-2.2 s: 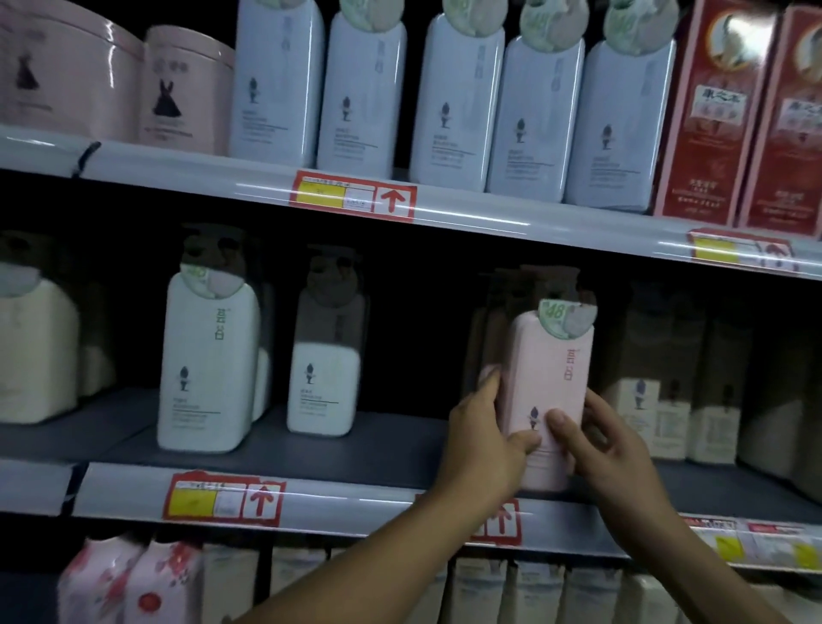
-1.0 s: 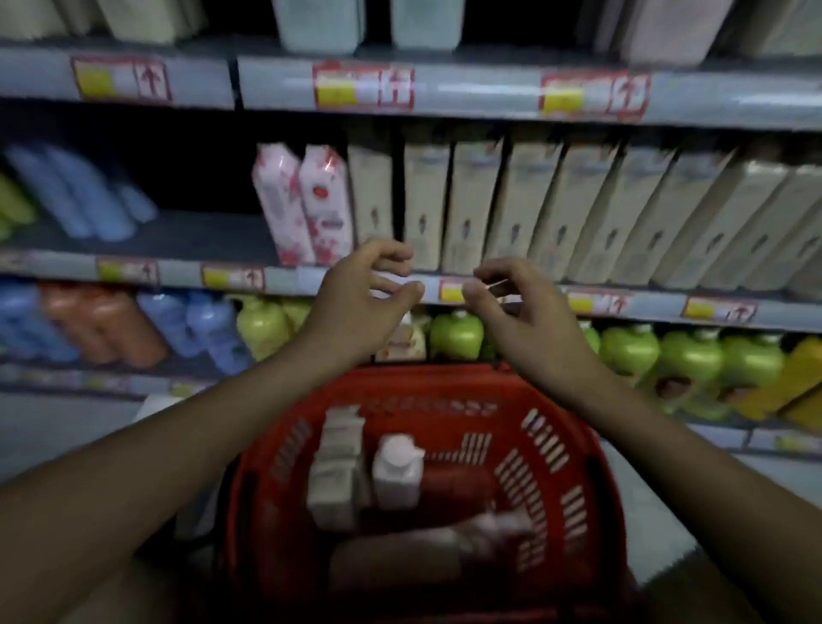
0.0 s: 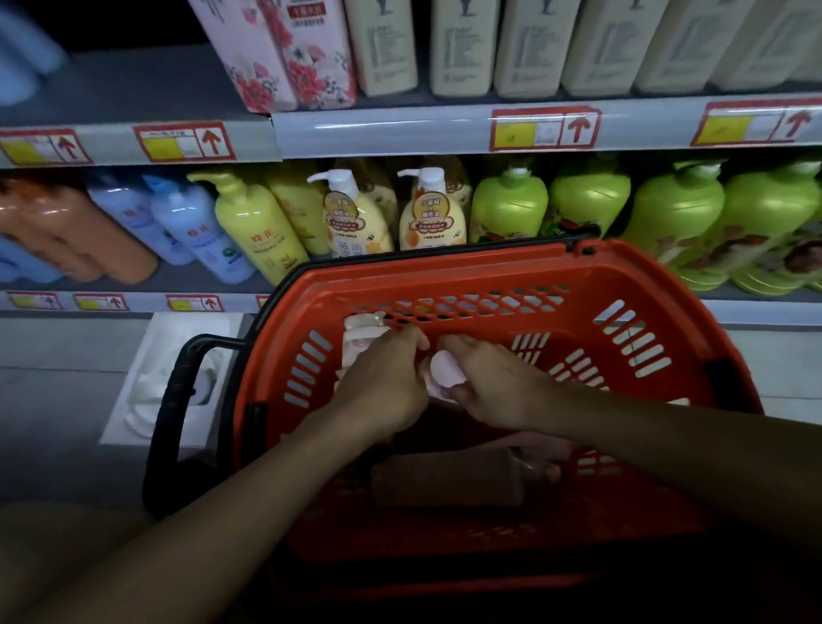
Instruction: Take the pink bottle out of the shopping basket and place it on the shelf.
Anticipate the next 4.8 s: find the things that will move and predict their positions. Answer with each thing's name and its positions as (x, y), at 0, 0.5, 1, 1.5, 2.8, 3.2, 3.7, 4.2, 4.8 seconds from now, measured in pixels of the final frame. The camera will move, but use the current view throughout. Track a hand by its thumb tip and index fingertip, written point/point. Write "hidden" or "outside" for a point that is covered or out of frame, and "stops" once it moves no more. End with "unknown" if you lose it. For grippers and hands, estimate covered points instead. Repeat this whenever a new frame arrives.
pink pump bottle: (443, 378) (480, 317) (450, 275) (539, 102) hidden hidden hidden hidden hidden
left hand: (418, 375)/(432, 342) (518, 409)/(460, 302) (441, 275)/(425, 238) (548, 232)/(500, 57) unknown
right hand: (448, 386)/(441, 355) (464, 254)/(530, 251) (464, 190)/(468, 236) (537, 184)/(545, 86) unknown

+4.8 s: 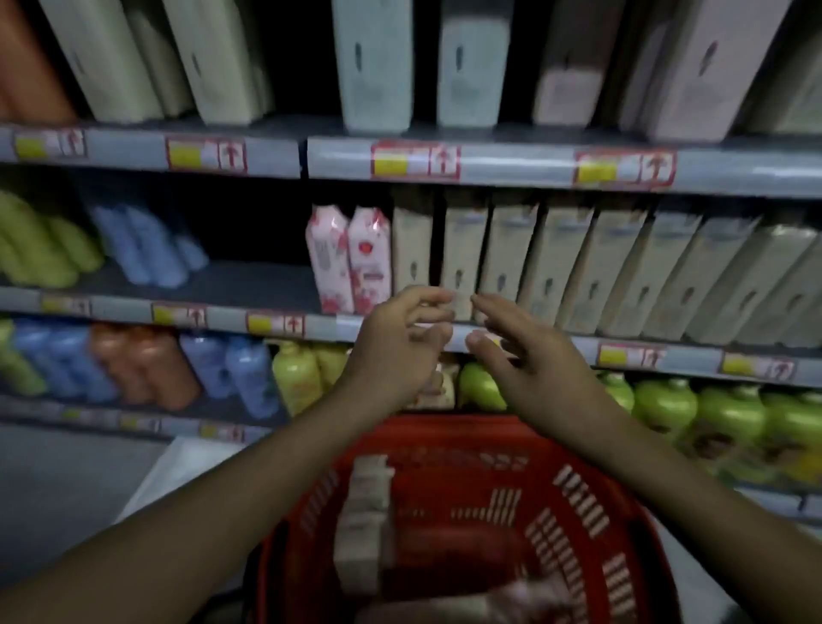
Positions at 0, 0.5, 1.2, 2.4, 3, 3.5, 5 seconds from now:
pink pump bottle: (520, 598) (520, 598) (475, 609) (425, 474) (418, 460) (475, 365) (602, 17)
left hand: (446, 319)/(454, 296) (401, 508)/(414, 490) (423, 578)/(443, 559) (439, 483)/(437, 444) (406, 449)/(412, 408) (450, 372)/(440, 318) (576, 80)/(576, 25)
right hand: (468, 338)/(467, 293) (469, 557)/(474, 544) (533, 608)/(530, 605) (463, 380)/(459, 415) (417, 484)/(423, 438) (487, 380)/(485, 341) (607, 50)/outside

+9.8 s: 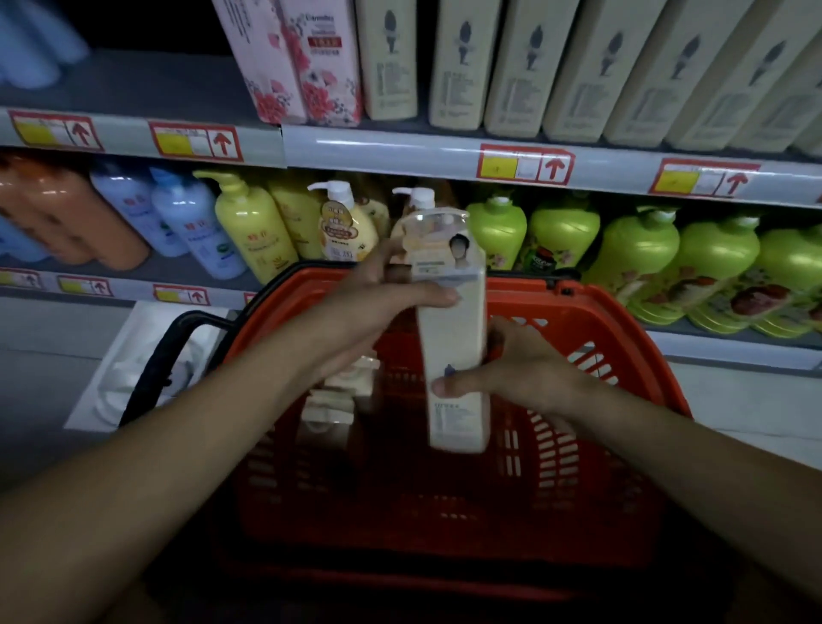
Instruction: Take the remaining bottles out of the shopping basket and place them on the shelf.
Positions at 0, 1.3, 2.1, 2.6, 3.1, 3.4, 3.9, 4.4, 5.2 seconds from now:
tall cream pump bottle: (452, 341) (472, 321) (518, 337) (753, 315) hidden hidden hidden hidden hidden
left hand: (459, 302)/(441, 255) (375, 358)/(382, 319) (506, 333)/(491, 289) (732, 317)/(689, 204) unknown
right hand: (436, 397)/(450, 339) (453, 365)/(456, 311) (499, 392)/(494, 323) (771, 374)/(733, 247) unknown

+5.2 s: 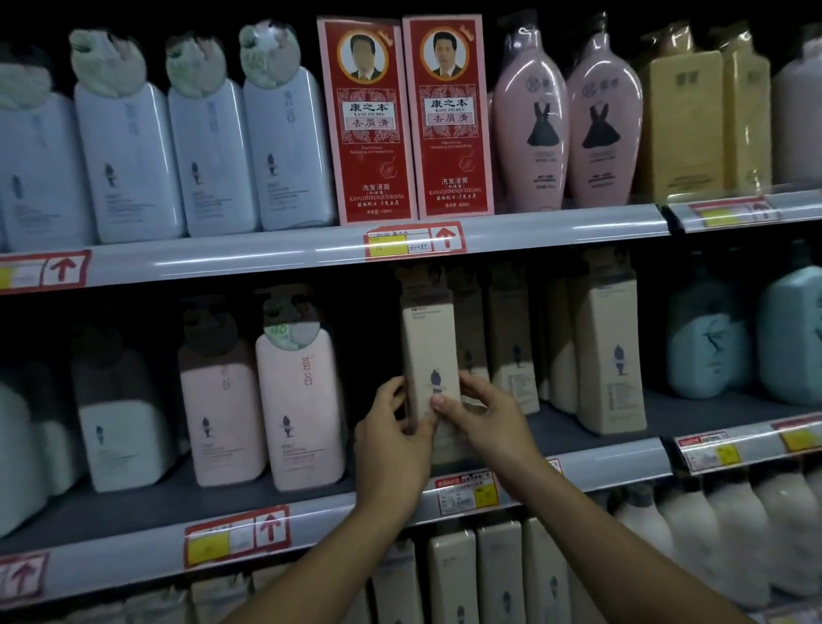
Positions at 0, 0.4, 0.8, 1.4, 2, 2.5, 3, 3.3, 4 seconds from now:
left hand: (438, 408)/(406, 372) (318, 477)/(305, 437) outside outside outside outside outside outside outside/(403, 547)
right hand: (434, 400)/(443, 375) (304, 500)/(323, 476) outside unknown

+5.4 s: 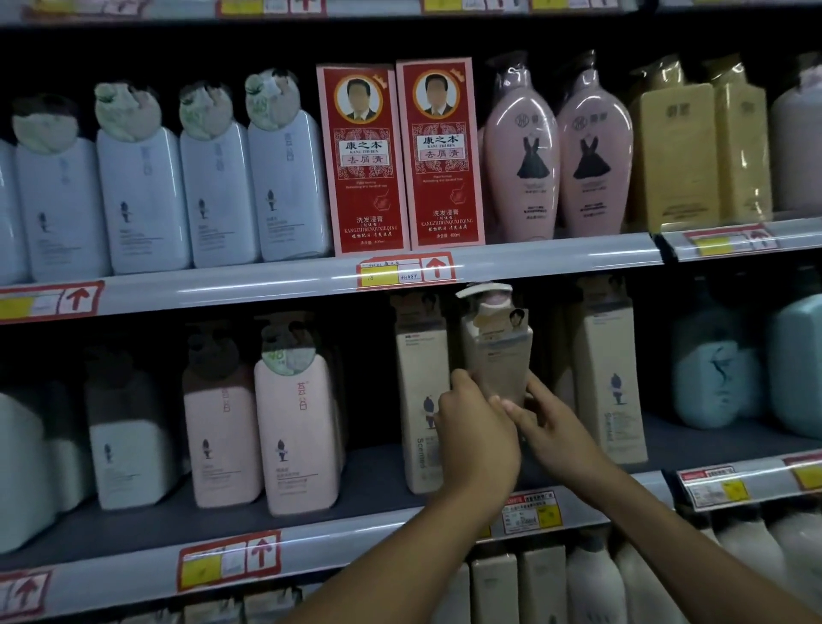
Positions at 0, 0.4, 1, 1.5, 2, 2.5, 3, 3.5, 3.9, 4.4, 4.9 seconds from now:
tall cream pump bottle: (497, 367) (499, 379) (484, 369) (480, 379) stops
tall cream pump bottle: outside outside outside outside outside outside outside outside outside outside (600, 421)
left hand: (490, 391)/(485, 381) (487, 370)/(481, 376) (474, 388)/(480, 389) (449, 401)/(446, 407) outside outside outside outside outside outside (606, 448)/(580, 369)
right hand: (502, 403)/(496, 366) (505, 385)/(498, 361) (491, 392)/(505, 368) (496, 392)/(510, 382) outside outside outside outside outside outside (587, 476)/(595, 417)

